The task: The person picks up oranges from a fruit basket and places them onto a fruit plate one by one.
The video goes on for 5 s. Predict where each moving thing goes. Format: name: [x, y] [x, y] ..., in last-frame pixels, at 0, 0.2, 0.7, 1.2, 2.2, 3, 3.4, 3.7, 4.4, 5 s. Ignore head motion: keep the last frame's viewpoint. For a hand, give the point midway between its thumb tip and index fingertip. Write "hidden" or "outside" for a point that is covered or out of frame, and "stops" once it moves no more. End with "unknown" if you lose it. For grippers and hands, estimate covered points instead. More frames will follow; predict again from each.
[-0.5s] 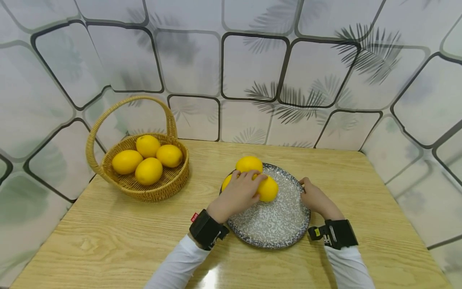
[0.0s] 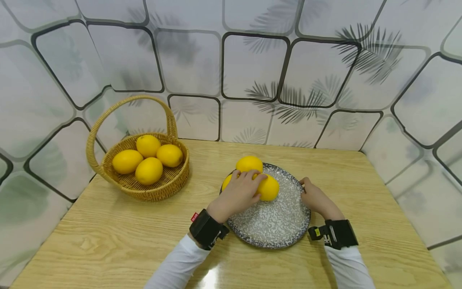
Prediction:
left hand: [264, 186] [264, 186] [261, 181] [250, 173] [223, 158] [186, 149] [173, 152] [165, 154] [156, 162] [155, 165]

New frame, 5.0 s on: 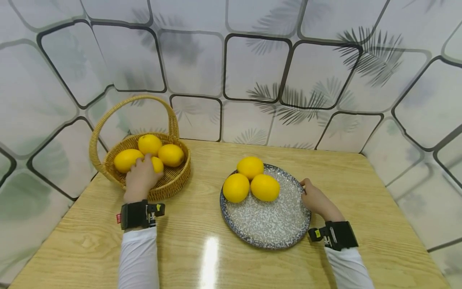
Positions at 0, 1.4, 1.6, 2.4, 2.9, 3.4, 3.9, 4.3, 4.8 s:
yellow-orange citrus fruit: [150, 169] [151, 170] [151, 170] [152, 168] [151, 165] [150, 160] [149, 156] [149, 156] [152, 152]
left hand: [157, 165] [156, 164] [157, 164] [157, 164] [157, 159] [156, 155] [154, 151] [154, 150] [158, 148]

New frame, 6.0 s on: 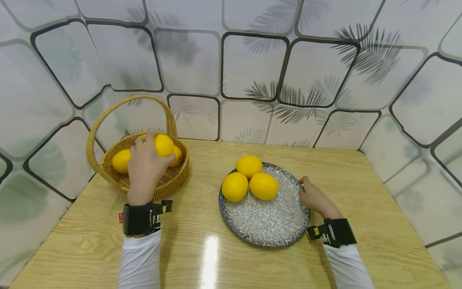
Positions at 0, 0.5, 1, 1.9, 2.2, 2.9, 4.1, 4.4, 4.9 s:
yellow-orange citrus fruit: [160, 147] [168, 146] [177, 147] [202, 154] [209, 157] [229, 166] [254, 188] [258, 193] [258, 196]
left hand: [165, 143] [173, 142] [183, 144] [209, 152] [216, 155] [236, 165] [260, 188] [263, 194] [264, 196]

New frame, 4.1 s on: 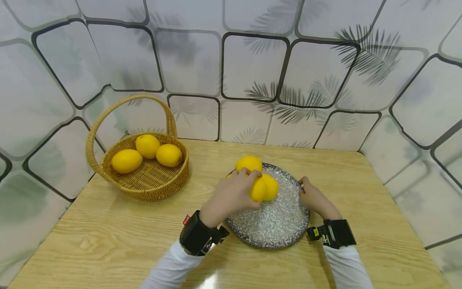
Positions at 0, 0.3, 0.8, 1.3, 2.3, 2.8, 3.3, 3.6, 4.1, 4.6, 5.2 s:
yellow-orange citrus fruit: [253, 189] [258, 194] [258, 196] [259, 201] stops
left hand: [260, 188] [263, 194] [263, 196] [266, 202] [266, 202] [267, 201] [268, 201] [268, 200] [270, 197] [267, 189] [265, 182]

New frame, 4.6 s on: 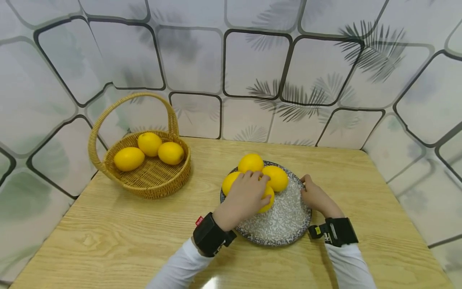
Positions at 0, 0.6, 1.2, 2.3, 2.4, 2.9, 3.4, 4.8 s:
left hand: [269, 188] [267, 180] [234, 155] [182, 148] [183, 148] [179, 152] [178, 151] [175, 151]

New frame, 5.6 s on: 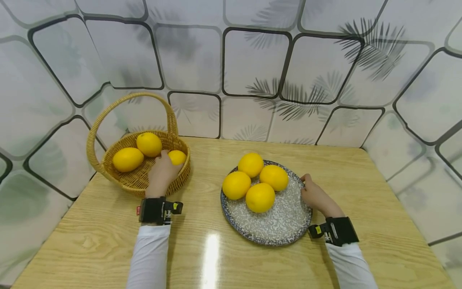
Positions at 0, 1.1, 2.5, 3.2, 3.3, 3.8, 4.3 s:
yellow-orange citrus fruit: [174, 161] [172, 162] [168, 159] [166, 154] [167, 153] [171, 151] [177, 150]

